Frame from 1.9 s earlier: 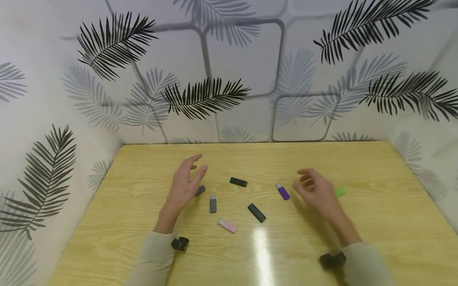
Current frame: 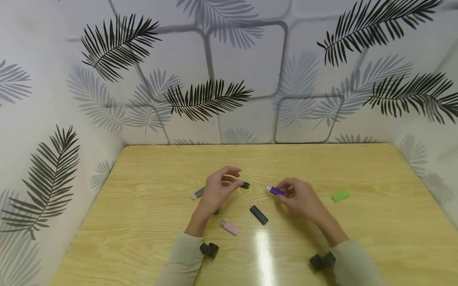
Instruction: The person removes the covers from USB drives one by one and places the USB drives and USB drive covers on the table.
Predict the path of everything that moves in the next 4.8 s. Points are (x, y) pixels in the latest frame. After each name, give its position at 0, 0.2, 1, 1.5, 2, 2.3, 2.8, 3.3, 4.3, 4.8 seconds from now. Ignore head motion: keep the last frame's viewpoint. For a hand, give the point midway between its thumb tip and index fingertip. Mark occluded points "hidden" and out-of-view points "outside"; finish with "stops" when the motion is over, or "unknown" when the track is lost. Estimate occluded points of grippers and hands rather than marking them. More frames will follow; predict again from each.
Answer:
purple USB drive: (276, 191) (275, 190) (266, 185) (263, 186) (262, 185) (262, 186) (275, 181) (276, 181) (276, 176) (275, 173)
clear USB cap: (270, 188) (267, 186) (257, 183) (254, 185) (254, 184) (254, 186) (238, 178) (238, 177) (236, 175) (234, 173)
left hand: (242, 175) (246, 175) (258, 181) (255, 182) (254, 183) (256, 183) (240, 175) (238, 174) stops
right hand: (274, 190) (274, 188) (265, 184) (262, 184) (261, 183) (263, 184) (273, 180) (275, 180) (275, 174) (274, 171)

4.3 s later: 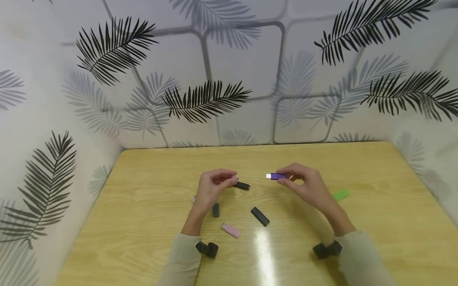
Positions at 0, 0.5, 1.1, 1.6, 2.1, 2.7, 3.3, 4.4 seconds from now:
purple USB drive: (276, 176) (275, 173) (272, 167) (269, 161) (267, 159) (264, 159) stops
clear USB cap: (236, 176) (234, 175) (232, 168) (235, 162) (239, 160) stops
left hand: (237, 174) (236, 173) (233, 165) (237, 160) (241, 157) (243, 156) (243, 158) (238, 155)
right hand: (275, 175) (273, 172) (270, 166) (268, 160) (266, 157) (263, 157) (264, 158) (269, 156)

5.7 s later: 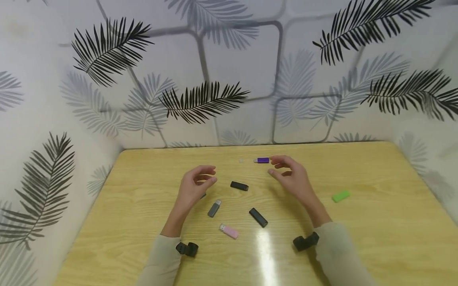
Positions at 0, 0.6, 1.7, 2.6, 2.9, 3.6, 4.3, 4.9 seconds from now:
gray USB drive: (203, 195) hidden (200, 197) (221, 196) (225, 198) (229, 193) stops
clear USB cap: hidden hidden hidden (214, 197) (217, 199) (222, 193) stops
left hand: (219, 171) (208, 183) (201, 194) (220, 193) (223, 196) (227, 191) stops
right hand: (268, 163) (261, 167) (239, 181) (229, 192) (230, 194) (233, 190) stops

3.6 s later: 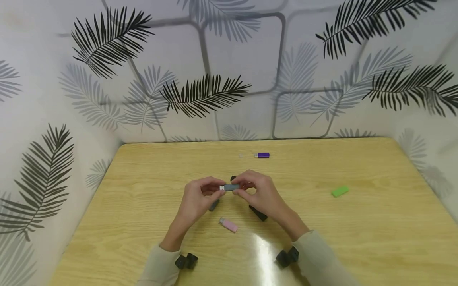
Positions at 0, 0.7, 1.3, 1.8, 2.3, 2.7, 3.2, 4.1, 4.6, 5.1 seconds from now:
gray USB drive: (230, 188) (231, 187) (232, 187) (231, 187) (231, 189) (251, 173) (262, 169) (269, 168) (268, 164) (265, 163)
clear USB cap: (222, 188) (223, 188) (224, 188) (223, 188) (222, 189) (197, 177) (209, 182) (223, 173) (234, 166) (238, 164)
left hand: (227, 185) (228, 184) (229, 185) (227, 186) (226, 187) (201, 175) (212, 178) (226, 171) (236, 163) (241, 161)
right hand: (234, 185) (235, 184) (237, 185) (236, 185) (235, 186) (254, 173) (264, 168) (271, 166) (269, 163) (266, 162)

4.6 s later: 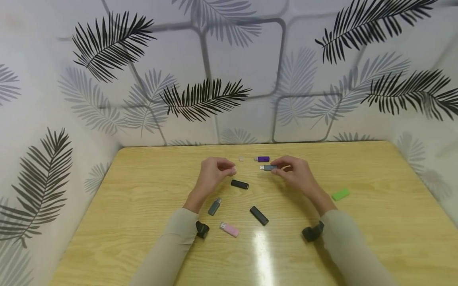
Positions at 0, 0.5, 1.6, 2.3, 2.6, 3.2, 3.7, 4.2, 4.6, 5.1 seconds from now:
black USB drive: (240, 184) (240, 184) (240, 184) (240, 184) (240, 184) (240, 184) (244, 186) (245, 186) (247, 185) (251, 186)
left hand: (236, 166) (241, 165) (243, 164) (240, 162) (237, 165) (237, 176) (237, 181) (239, 182) (242, 183) (244, 184)
right hand: (269, 166) (266, 165) (264, 165) (266, 164) (268, 163) (268, 167) (264, 172) (255, 176) (249, 181) (249, 185)

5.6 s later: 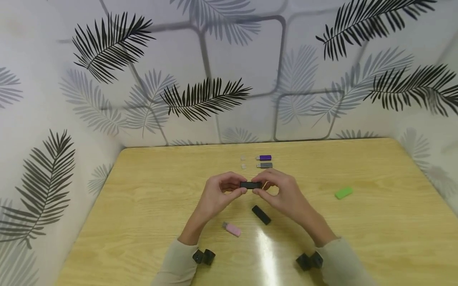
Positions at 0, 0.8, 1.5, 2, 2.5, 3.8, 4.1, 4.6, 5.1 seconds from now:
black USB drive: (251, 185) (253, 187) (254, 187) (255, 187) (290, 169) (283, 170) (280, 171) (272, 172) (269, 172)
black USB cap: (243, 185) (243, 186) (243, 187) (245, 187) (214, 171) (232, 176) (233, 178) (236, 177) (240, 176)
left hand: (246, 183) (246, 184) (247, 186) (247, 186) (222, 168) (236, 173) (236, 175) (239, 174) (242, 173)
right hand: (252, 184) (253, 185) (256, 187) (257, 187) (284, 170) (281, 169) (278, 170) (271, 170) (268, 170)

